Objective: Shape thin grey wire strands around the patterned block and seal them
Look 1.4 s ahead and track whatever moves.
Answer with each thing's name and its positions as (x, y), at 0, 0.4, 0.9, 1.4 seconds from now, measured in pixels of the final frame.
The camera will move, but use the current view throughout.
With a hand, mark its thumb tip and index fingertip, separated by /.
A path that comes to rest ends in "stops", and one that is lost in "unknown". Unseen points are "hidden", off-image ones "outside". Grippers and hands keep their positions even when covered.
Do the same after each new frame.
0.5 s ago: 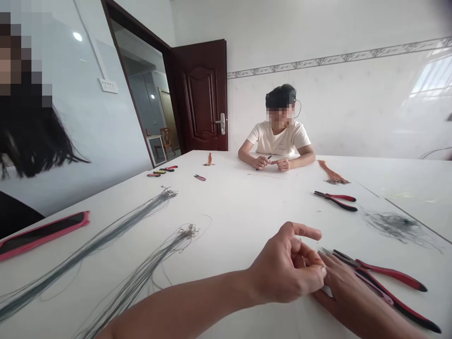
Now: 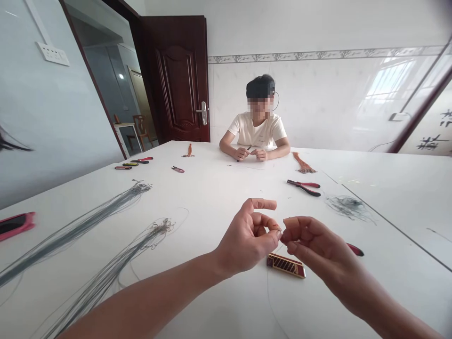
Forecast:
thin grey wire strand: (269, 297) (274, 315) (277, 321) (273, 311)
left hand: (280, 231)/(273, 208) (284, 238)/(278, 212) stops
right hand: (290, 238)/(286, 226) (291, 233)/(294, 230) (293, 234)/(297, 229) (289, 234)/(292, 235)

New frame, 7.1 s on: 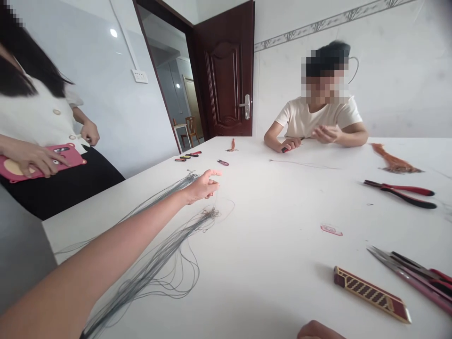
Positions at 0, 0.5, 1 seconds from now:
left hand: (221, 187)/(223, 176) (212, 144)/(210, 131) (309, 34)/outside

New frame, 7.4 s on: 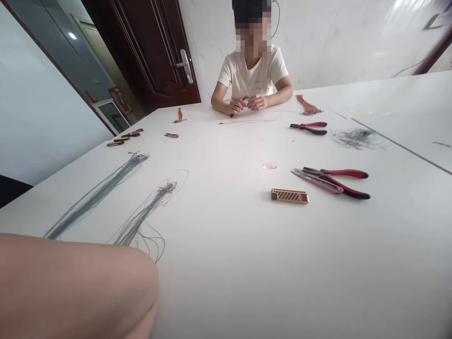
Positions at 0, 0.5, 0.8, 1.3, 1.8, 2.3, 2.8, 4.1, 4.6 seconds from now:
thin grey wire strand: hidden hidden hidden (337, 197) (307, 197) (306, 201) (305, 202) (330, 208) (334, 211)

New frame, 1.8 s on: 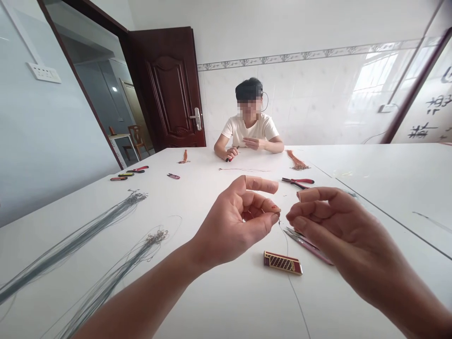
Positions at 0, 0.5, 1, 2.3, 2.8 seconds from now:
thin grey wire strand: (295, 292) (296, 292) (295, 294) (318, 309) (321, 314)
left hand: (279, 215)/(275, 191) (285, 223)/(283, 199) (286, 226)/(286, 201) (287, 230)/(289, 186) (283, 226)/(285, 182)
right hand: (292, 215)/(298, 202) (289, 224)/(296, 209) (286, 226)/(294, 208) (292, 222)/(295, 205) (292, 222)/(297, 208)

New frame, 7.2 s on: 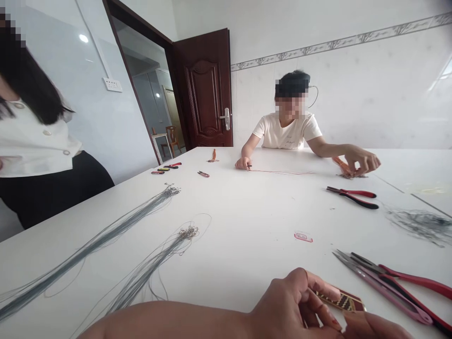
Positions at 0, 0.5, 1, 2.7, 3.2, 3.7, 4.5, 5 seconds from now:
left hand: outside/(336, 301) outside/(336, 299) (346, 323)/(328, 286) outside/(368, 323) outside/(361, 307) outside/(354, 299) outside/(359, 304) outside/(350, 299)

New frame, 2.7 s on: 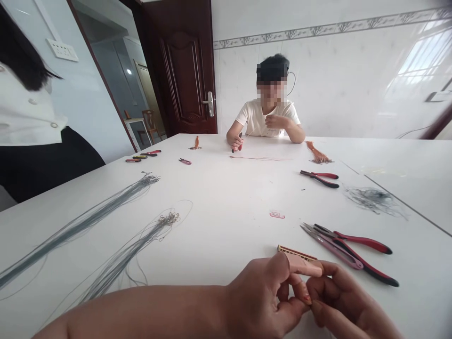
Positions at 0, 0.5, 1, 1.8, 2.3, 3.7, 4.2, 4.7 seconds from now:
left hand: (307, 312)/(319, 277) (306, 296)/(315, 266) (307, 292)/(311, 260) (304, 296)/(314, 264) (305, 294)/(307, 261) (304, 286)/(300, 255) (303, 288)/(302, 259) (302, 296)/(311, 285)

